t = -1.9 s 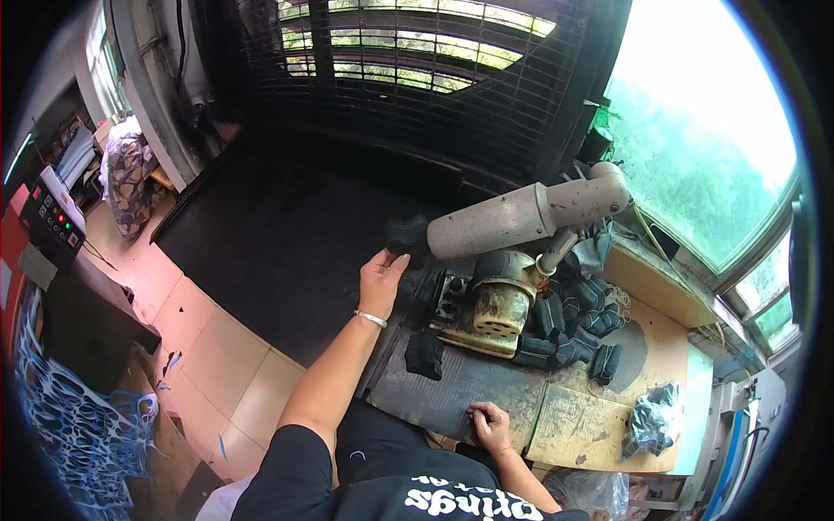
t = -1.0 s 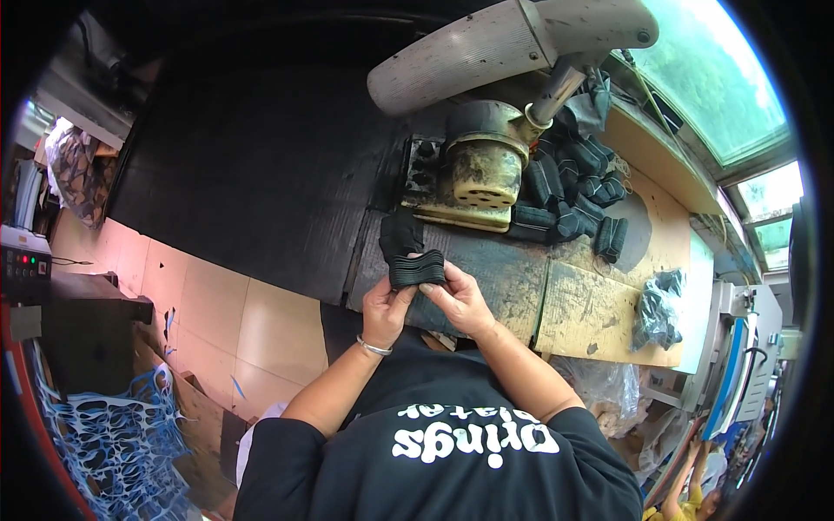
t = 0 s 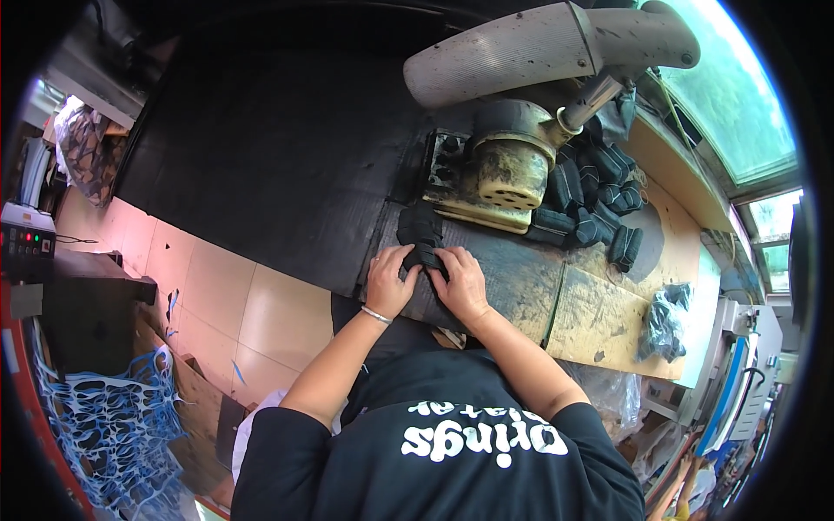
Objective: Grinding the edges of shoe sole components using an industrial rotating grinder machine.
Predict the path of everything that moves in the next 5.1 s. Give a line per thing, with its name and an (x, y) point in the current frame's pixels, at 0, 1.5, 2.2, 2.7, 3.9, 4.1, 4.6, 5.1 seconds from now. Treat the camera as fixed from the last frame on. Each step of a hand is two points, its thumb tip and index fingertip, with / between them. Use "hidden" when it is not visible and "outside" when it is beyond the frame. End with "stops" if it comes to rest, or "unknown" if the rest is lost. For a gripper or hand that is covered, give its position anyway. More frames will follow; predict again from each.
stack of black sole pieces: (422, 260) (427, 264) (431, 267) (430, 267) (430, 257) (425, 243) (461, 279) (461, 277)
left hand: (418, 268)/(412, 246) (414, 277)/(416, 251) (414, 277)/(418, 253) (414, 277)/(418, 253) (424, 276)/(399, 218) (422, 269)/(406, 196) (447, 298)/(458, 250) (448, 301)/(451, 245)
right hand: (434, 272)/(437, 252) (436, 260)/(438, 258) (435, 254)/(437, 261) (436, 254)/(439, 259) (446, 283)/(459, 236) (434, 268)/(447, 227) (469, 300)/(478, 240) (458, 303)/(484, 245)

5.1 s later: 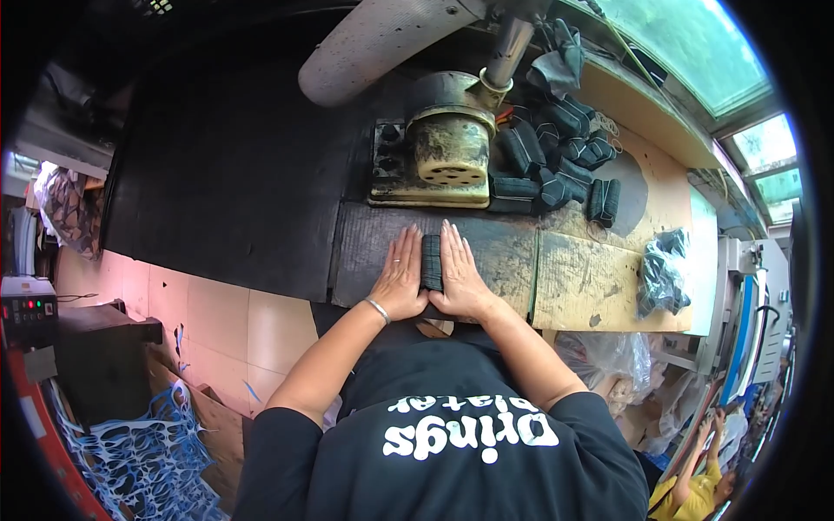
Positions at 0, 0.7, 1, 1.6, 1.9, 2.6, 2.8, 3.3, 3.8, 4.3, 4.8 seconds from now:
stack of black sole pieces: (431, 263) (443, 273) (444, 275) (465, 281) (488, 276) (446, 314) (434, 309) (382, 265) (424, 285) (298, 245) (215, 193)
thin rubber band: hidden hidden hidden hidden (596, 228) (482, 277) (471, 279) (425, 302) (427, 266) (324, 229) (233, 195)
left hand: (425, 290)/(416, 233) (423, 299)/(420, 243) (422, 301)/(419, 249) (410, 294)/(415, 252) (432, 294)/(424, 264) (433, 309)/(448, 276) (438, 315)/(429, 280) (411, 269)/(374, 230) (421, 293)/(404, 240) (336, 255)/(301, 221) (255, 231)/(220, 220)
right hand: (434, 290)/(448, 227) (444, 301)/(450, 246) (439, 295)/(451, 245) (464, 293)/(483, 243) (583, 239)/(587, 234) (488, 267)/(478, 265) (480, 259)/(455, 237) (463, 336)/(422, 323) (441, 250)/(440, 219) (458, 256)/(456, 262) (457, 269)/(457, 271)

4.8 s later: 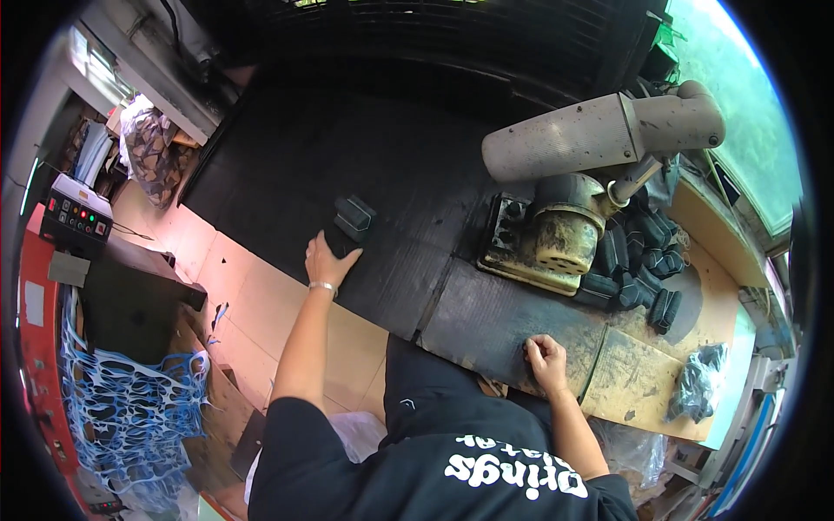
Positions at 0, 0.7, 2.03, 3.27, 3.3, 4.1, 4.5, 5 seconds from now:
stack of black sole pieces: (632, 292) (632, 292) (625, 297) (540, 327) (539, 327) (541, 321) (543, 337) (539, 333)
thin rubber band: hidden hidden hidden (518, 322) (517, 321) (537, 325) (550, 337) (544, 330)
left hand: (354, 251)/(323, 229) (316, 406)/(309, 391) (338, 225)/(325, 208) (524, 341)/(508, 296) (525, 342)/(509, 297) (526, 341)/(501, 294) (515, 345)/(518, 310) (513, 336)/(522, 315)
right hand: (529, 342)/(528, 344) (529, 327)/(524, 324) (623, 299)/(621, 306) (539, 344)/(543, 336) (539, 344)/(542, 335) (542, 338)/(546, 337) (567, 341)/(565, 344) (564, 332)/(560, 332)

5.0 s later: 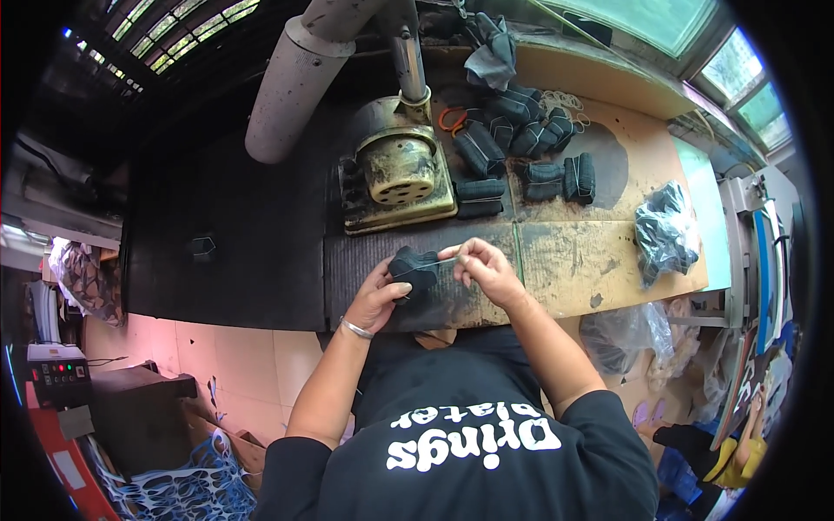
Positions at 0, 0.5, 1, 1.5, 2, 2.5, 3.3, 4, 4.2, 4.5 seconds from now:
stack of black sole pieces: (413, 271) (422, 294) (421, 279) (415, 285) (418, 269) (434, 272) (438, 273) (443, 276) (460, 278) (443, 280)
thin rubber band: (438, 263) (418, 286) (448, 248) (459, 298) (446, 293) (568, 214) hidden hidden hidden hidden
left hand: (403, 284)/(411, 259) (425, 316)/(420, 272) (428, 305)/(404, 252) (421, 313)/(401, 256) (425, 296)/(400, 242) (435, 296)/(419, 249) (432, 300)/(426, 251) (437, 312)/(434, 269) (454, 309)/(452, 264) (439, 312)/(435, 269)
right hand: (460, 255)/(457, 257) (456, 276)/(448, 272) (450, 250)/(436, 231) (479, 303)/(473, 305) (463, 304)/(453, 303) (564, 215)/(567, 210) (460, 241)/(460, 240) (442, 222)/(438, 229) (472, 212)/(466, 223) (422, 228)/(441, 233)

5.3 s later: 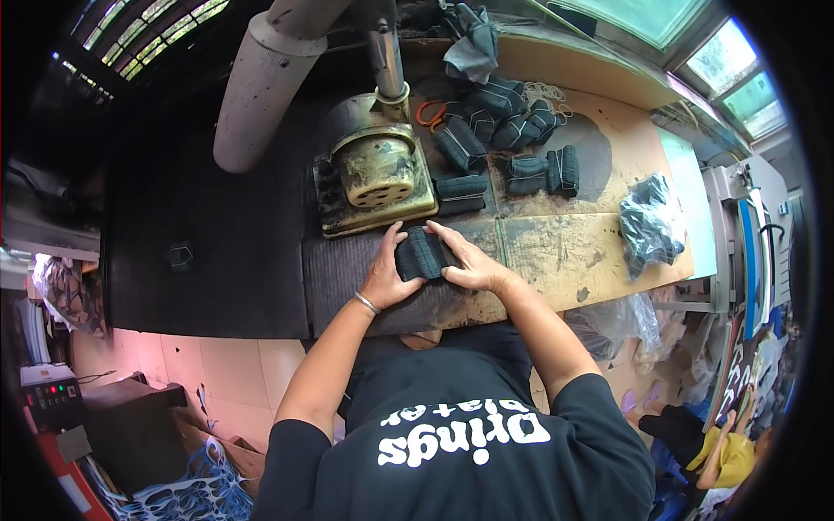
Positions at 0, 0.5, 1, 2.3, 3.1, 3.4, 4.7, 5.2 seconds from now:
stack of black sole pieces: (421, 254) (422, 239) (421, 236) (422, 282) (418, 271) (411, 276) (246, 184) (242, 154)
right hand: (447, 276)/(434, 221) (437, 270)/(440, 228) (435, 268)/(435, 236) (440, 298)/(432, 260) (438, 291)/(433, 257) (423, 287)/(418, 270) (406, 294)/(400, 288) unknown

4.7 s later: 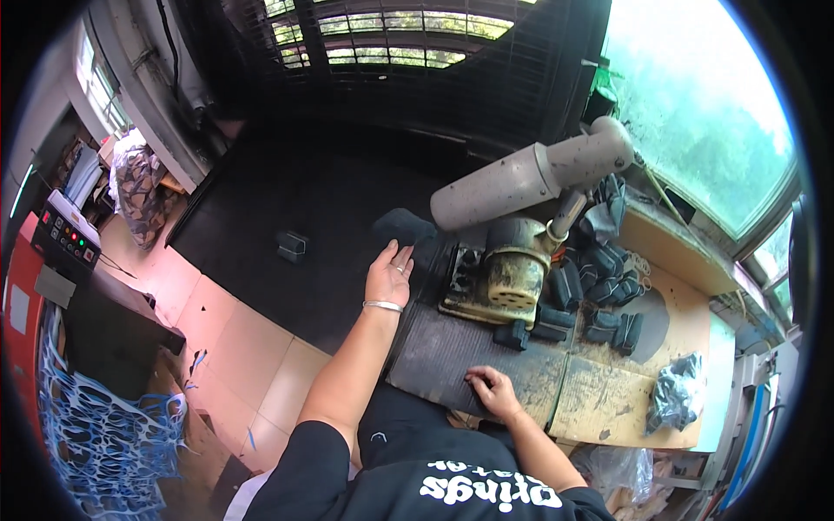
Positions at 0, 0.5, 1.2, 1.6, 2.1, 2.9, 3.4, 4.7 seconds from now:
stack of black sole pieces: (404, 228) (414, 203) (410, 208) (406, 209) (400, 209) (405, 220) (412, 230) (406, 215)
left hand: (393, 243)/(396, 239) (413, 218)/(415, 213) (405, 225)/(409, 220) (399, 228)/(401, 224) (390, 229)/(395, 226) (386, 242)/(394, 243) (391, 250)/(403, 239) (385, 236)/(397, 224)

